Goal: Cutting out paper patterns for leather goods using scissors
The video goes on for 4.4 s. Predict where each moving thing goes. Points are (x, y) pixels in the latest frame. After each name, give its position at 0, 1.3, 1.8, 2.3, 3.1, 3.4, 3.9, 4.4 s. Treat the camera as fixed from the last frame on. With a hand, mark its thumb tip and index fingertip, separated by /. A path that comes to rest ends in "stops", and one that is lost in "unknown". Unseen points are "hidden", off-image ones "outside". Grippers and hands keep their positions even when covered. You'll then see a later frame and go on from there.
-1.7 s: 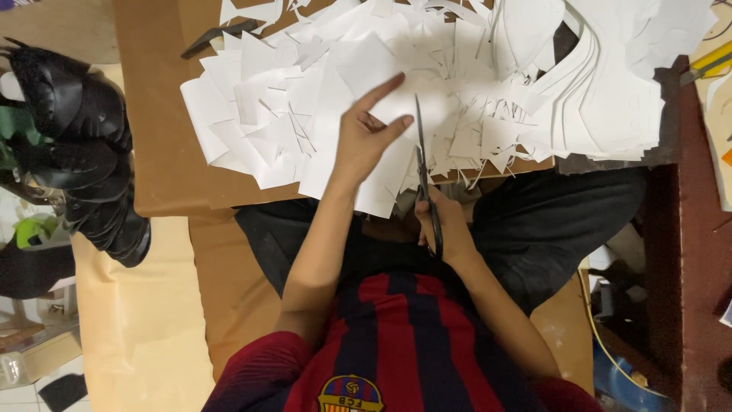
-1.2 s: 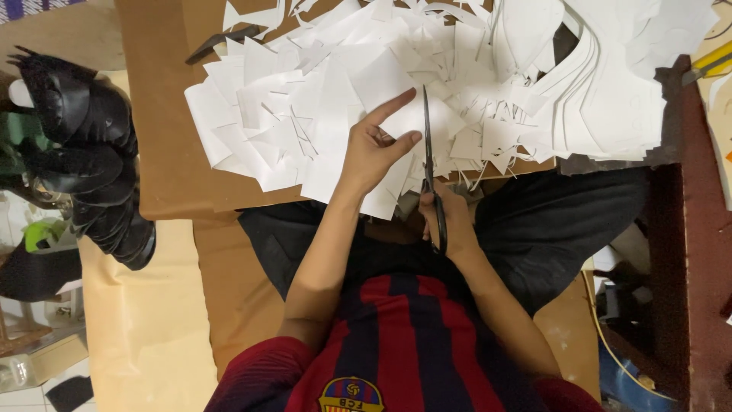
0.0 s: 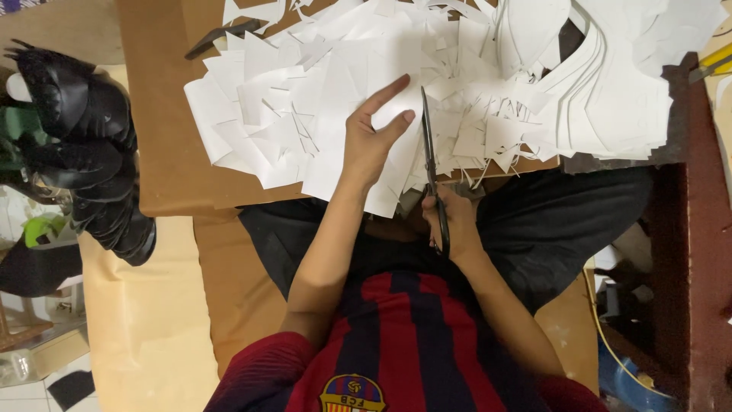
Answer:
black scissors: (431, 169) (431, 162) (433, 164) (435, 157) (423, 136) (415, 135) (421, 119) (423, 112)
small white paper pattern piece: (406, 89) (411, 99) (411, 101) (402, 124) (384, 119) (381, 110) (530, 18) (529, 33)
left hand: (415, 113)/(404, 79) (418, 133)/(411, 84) (421, 135)/(411, 74) (424, 145)/(417, 91) (391, 121)/(386, 81) (386, 119)/(382, 110) (391, 120)/(382, 96) (390, 118)/(365, 86)
right hand: (422, 194)/(427, 214) (429, 184)/(427, 204) (426, 189)/(426, 205) (435, 173)/(430, 201) (416, 155)/(432, 166) (413, 152)/(427, 140) (521, 32)/(537, 25) (412, 152)/(439, 132)

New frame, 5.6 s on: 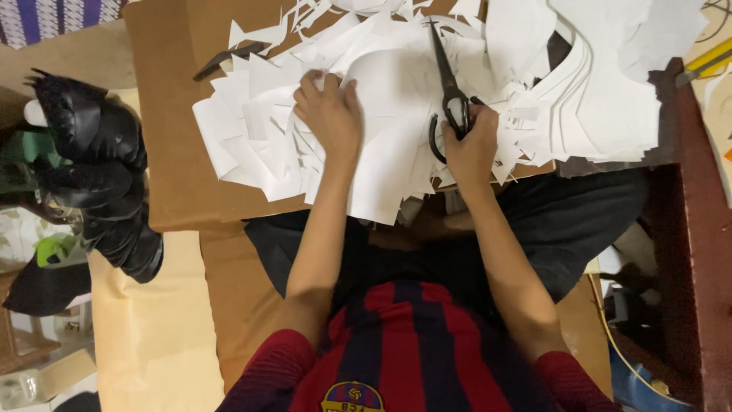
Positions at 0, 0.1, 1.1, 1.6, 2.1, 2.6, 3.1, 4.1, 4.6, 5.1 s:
black scissors: (452, 94) (452, 92) (472, 154) (420, 202) (410, 181) (410, 180) (411, 185) (406, 186) (403, 178) (406, 177)
large white paper sheet: (383, 132) (385, 128) (421, 70) (420, 83) (414, 89) (412, 89) (412, 92) (413, 112) (419, 114) (421, 120)
left hand: (352, 86)/(341, 79) (346, 77)/(343, 79) (389, 127)/(372, 119) (392, 141)/(392, 107) (398, 150)/(388, 127) (399, 153)/(389, 129) (401, 155)/(391, 131) (398, 158)/(384, 133) (396, 156)/(383, 133) (392, 153)/(381, 128)
right hand: (446, 125)/(470, 111) (447, 126)/(470, 110) (458, 171)/(464, 182) (416, 214)/(415, 237) (402, 193)/(408, 220) (405, 191)/(408, 220) (404, 196)/(408, 224) (404, 194)/(406, 229) (402, 188)/(404, 221) (411, 184)/(412, 221)

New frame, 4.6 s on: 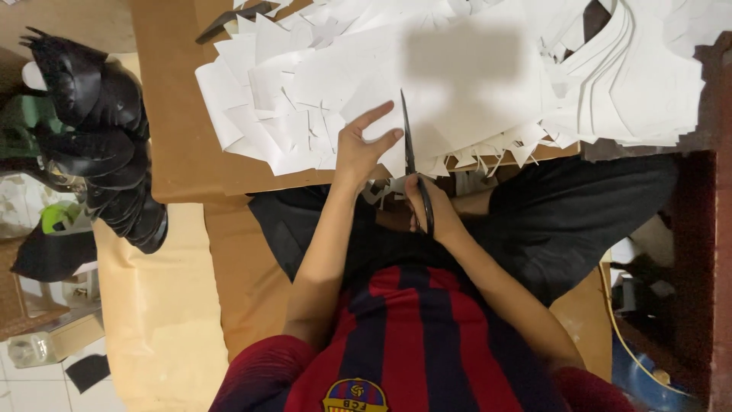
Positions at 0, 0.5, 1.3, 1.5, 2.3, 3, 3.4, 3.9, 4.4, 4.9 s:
black scissors: (411, 160) (414, 159) (405, 131) (403, 130) (399, 122) (493, 91) (432, 163) (430, 156) (431, 159) (431, 162)
large white paper sheet: (435, 92) (437, 98) (431, 79) (435, 80) (453, 78) (477, 77) stops
small white paper pattern piece: hidden hidden hidden hidden (364, 122) (419, 102) (383, 49) (389, 68) stops
left hand: (404, 134)/(390, 109) (399, 132)/(388, 103) (391, 124)/(375, 86) (388, 123)/(372, 86) (386, 128)/(372, 92) (425, 121)/(425, 100) (406, 89)/(389, 50) (417, 106)/(400, 70) (419, 107)/(402, 76) (422, 109)/(405, 77)
right hand: (409, 170)/(408, 204) (419, 166)/(417, 204) (402, 141)/(412, 176) (401, 140)/(414, 176) (396, 130)/(409, 167) (435, 111)/(454, 116) (422, 197)/(418, 178) (425, 194)/(420, 161) (429, 188)/(420, 200) (422, 188)/(428, 211)

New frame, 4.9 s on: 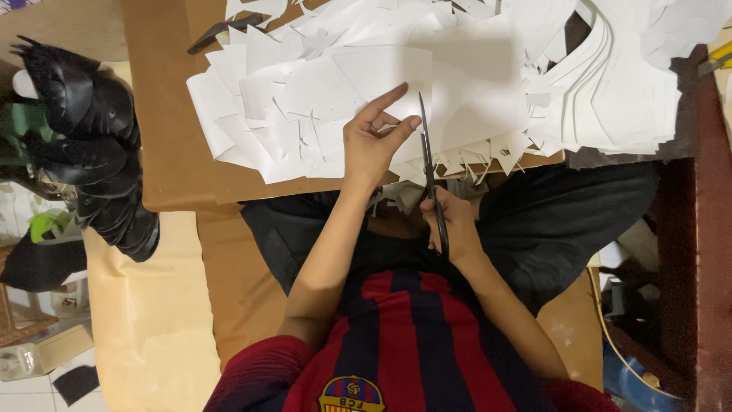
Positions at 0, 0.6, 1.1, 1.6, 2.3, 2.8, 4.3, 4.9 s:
black scissors: (429, 172) (436, 167) (435, 168) (436, 165) (438, 162) (436, 161) (442, 154) (479, 110)
small white paper pattern piece: (391, 84) (402, 96) (405, 94) (413, 102) (409, 105) (408, 110) (409, 131) (427, 105)
left hand: (420, 121)/(403, 90) (424, 129)/(410, 98) (418, 130)/(411, 96) (426, 130)/(415, 98) (415, 131)/(411, 87) (426, 127)/(413, 89) (427, 145)/(425, 99) (423, 116)/(423, 82)
right hand: (421, 196)/(426, 219) (429, 187)/(422, 186) (429, 188)/(429, 213) (434, 182)/(425, 192) (436, 182)/(433, 210) (432, 175)/(425, 197) (441, 170)/(436, 201) (444, 133)/(451, 150)

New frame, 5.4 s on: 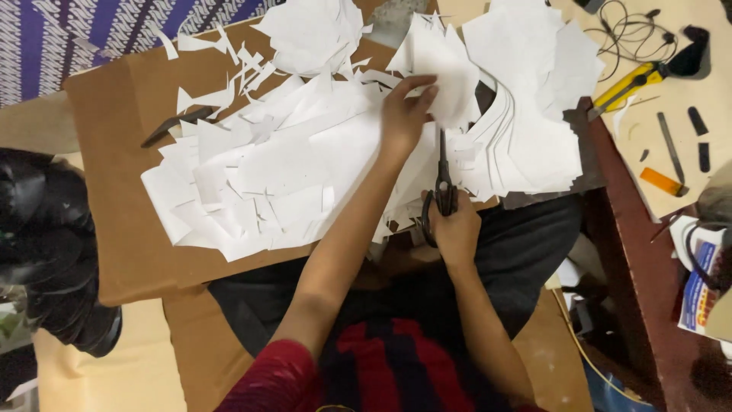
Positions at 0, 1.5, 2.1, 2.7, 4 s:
black scissors: (444, 177) (388, 247) (383, 235) (384, 237) (379, 232)
large white paper sheet: hidden (366, 141) (375, 155) (374, 161) (377, 170)
small white paper pattern piece: (444, 78) (457, 107) hidden hidden hidden
left hand: (435, 89)/(433, 81) (355, 186)/(346, 155) (366, 201)/(356, 168) (367, 205)/(358, 172) (357, 191)/(342, 166)
right hand: (431, 195)/(440, 206) (391, 276)/(382, 283) (383, 256)/(381, 263) (381, 250)/(389, 278) (376, 241)/(383, 273)

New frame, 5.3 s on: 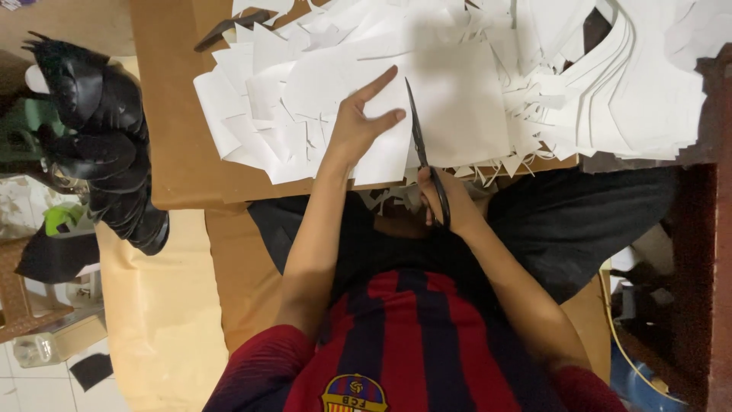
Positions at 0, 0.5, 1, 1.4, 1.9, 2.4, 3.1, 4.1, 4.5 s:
black scissors: (421, 150) (418, 138) (416, 133) (416, 132) (501, 84) (449, 134) (423, 162) stops
small white paper pattern piece: hidden hidden hidden (380, 123) (392, 116) (378, 79) (388, 84) (392, 86) (394, 87)
left hand: (405, 119)/(396, 74) (404, 119)/(392, 72) (406, 124)/(394, 75) (405, 120)/(393, 78) (380, 130)/(393, 121) (393, 111)/(374, 85) (403, 107)/(383, 75) (409, 116)/(391, 82) (408, 116)/(391, 81)
right hand: (421, 170)/(422, 196) (418, 156)/(420, 185) (414, 150)/(413, 177) (414, 151)/(416, 179) (443, 114)/(459, 110) (442, 153)/(431, 166) (420, 191)/(416, 191) (421, 191)/(416, 190) (420, 188)/(424, 205)

